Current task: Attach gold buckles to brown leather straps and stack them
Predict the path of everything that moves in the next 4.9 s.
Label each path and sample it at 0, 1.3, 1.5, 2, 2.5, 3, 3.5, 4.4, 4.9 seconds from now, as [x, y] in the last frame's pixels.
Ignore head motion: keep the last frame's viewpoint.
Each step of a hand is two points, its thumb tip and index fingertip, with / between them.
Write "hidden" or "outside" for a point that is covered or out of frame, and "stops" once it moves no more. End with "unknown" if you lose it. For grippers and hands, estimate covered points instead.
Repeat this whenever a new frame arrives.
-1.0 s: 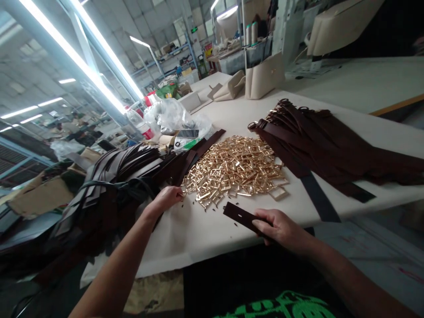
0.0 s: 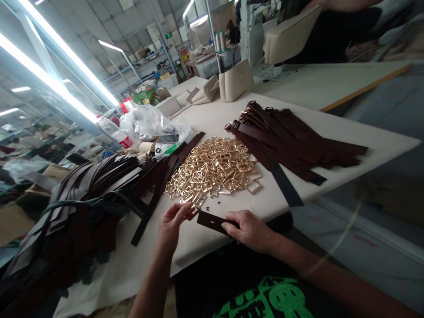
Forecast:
brown leather strap: [217, 223] [219, 222] [218, 223] [217, 223] [217, 222] [217, 223] [220, 220] [212, 180] [192, 193]
gold buckle: [191, 213] [220, 220] [218, 221] [217, 224] [218, 223] [216, 223] [218, 221] [206, 216] [200, 214]
left hand: [187, 207]/[189, 207] [215, 221]/[212, 217] [215, 219]/[195, 204] [214, 217]/[207, 212] [214, 220]/[209, 215] [209, 219]/[206, 212] [196, 220]/[204, 207] [219, 245]/[225, 251] [205, 221]/[206, 216]
right hand: [224, 224]/[233, 233] [225, 227]/[224, 234] [223, 226]/[223, 233] [221, 228]/[226, 235] [221, 226]/[228, 234] [219, 225]/[226, 233] [218, 221]/[229, 231] [196, 221]/[207, 231] [204, 226]/[199, 217]

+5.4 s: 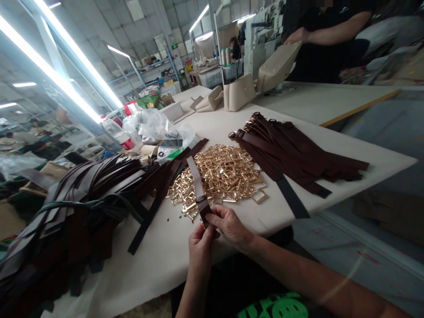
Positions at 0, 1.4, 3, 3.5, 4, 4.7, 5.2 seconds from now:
brown leather strap: [200, 193] [205, 188] hidden hidden [205, 187] stops
gold buckle: [208, 224] [219, 216] hidden hidden hidden hidden hidden
brown leather strap: [154, 208] [172, 197] [184, 199] stops
small leather keeper loop: hidden hidden hidden hidden [166, 160] [203, 207] [208, 212]
left hand: [213, 223]/[216, 226] [172, 206]/[168, 198] [160, 178]/[163, 175] [167, 152]/[164, 150] [166, 159]/[166, 158] [200, 211]/[198, 204] [206, 212]/[203, 207]
right hand: [205, 215]/[209, 220] [214, 211]/[219, 214] unknown

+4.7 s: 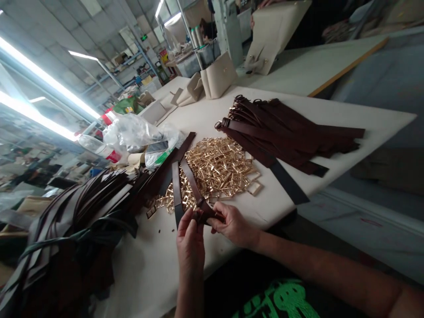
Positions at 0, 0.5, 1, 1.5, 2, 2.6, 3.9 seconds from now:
brown leather strap: [195, 190] [194, 191] [193, 191] [193, 192] [192, 192] [190, 194] [191, 200]
small leather keeper loop: [197, 214] [202, 217] [204, 216] stops
left hand: [193, 220]/[191, 211] [200, 219]/[196, 213] [202, 220]/[199, 214] [202, 222]/[200, 216] [201, 223]/[200, 219] [208, 225]/[201, 213] [190, 205]/[200, 202]
right hand: [205, 221]/[212, 220] [205, 223]/[211, 221] [205, 223]/[212, 222] [206, 222]/[211, 222] [203, 226]/[209, 224] [208, 223]/[210, 224] [213, 224]/[216, 222]

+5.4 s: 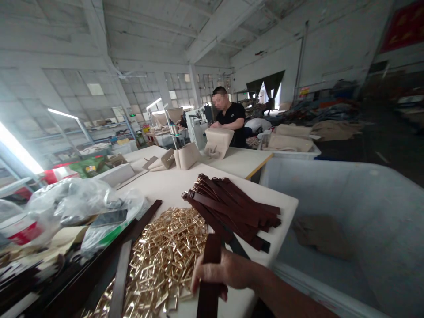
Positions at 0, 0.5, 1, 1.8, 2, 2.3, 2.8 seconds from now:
brown leather strap: [211, 274] [225, 201] hidden hidden hidden hidden hidden
brown leather strap: [120, 284] outside outside outside outside outside outside
right hand: [197, 272]/[192, 290] [207, 189]/[203, 192] [178, 252]/[174, 254] [193, 314]/[173, 309] outside outside outside

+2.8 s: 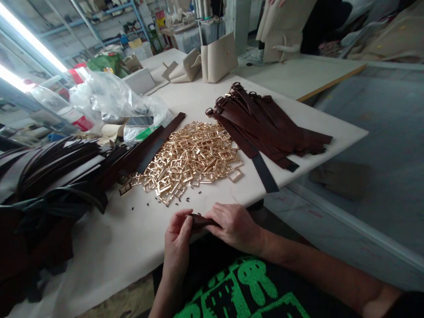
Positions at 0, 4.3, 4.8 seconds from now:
brown leather strap: [207, 222] [211, 180] [206, 193]
small leather keeper loop: hidden [150, 145] [188, 200]
left hand: [191, 217]/[192, 211] [148, 143]/[149, 139] [194, 197]/[194, 191]
right hand: [204, 224]/[207, 220] [222, 191]/[222, 194] [208, 205]/[208, 208]

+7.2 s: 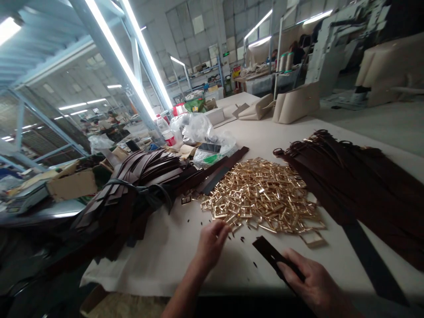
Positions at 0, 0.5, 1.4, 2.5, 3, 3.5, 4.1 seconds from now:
brown leather strap: [275, 258] [275, 259] [270, 250] [274, 262] [273, 261] [275, 263] [268, 267]
gold buckle: [186, 200] [185, 196] [252, 241] [270, 261] [273, 258] [272, 256] [257, 252]
left hand: [228, 225]/[230, 233] [188, 197]/[189, 201] [248, 235]/[245, 227] [268, 252]/[258, 242] [271, 259]/[266, 250] [272, 258]/[271, 259] [260, 257]/[256, 250]
right hand: [277, 261]/[282, 274] [278, 262]/[285, 275] [273, 251]/[266, 251] [279, 275]/[281, 281] [277, 270]/[281, 285] [268, 268]/[273, 281] [279, 278]/[283, 293]

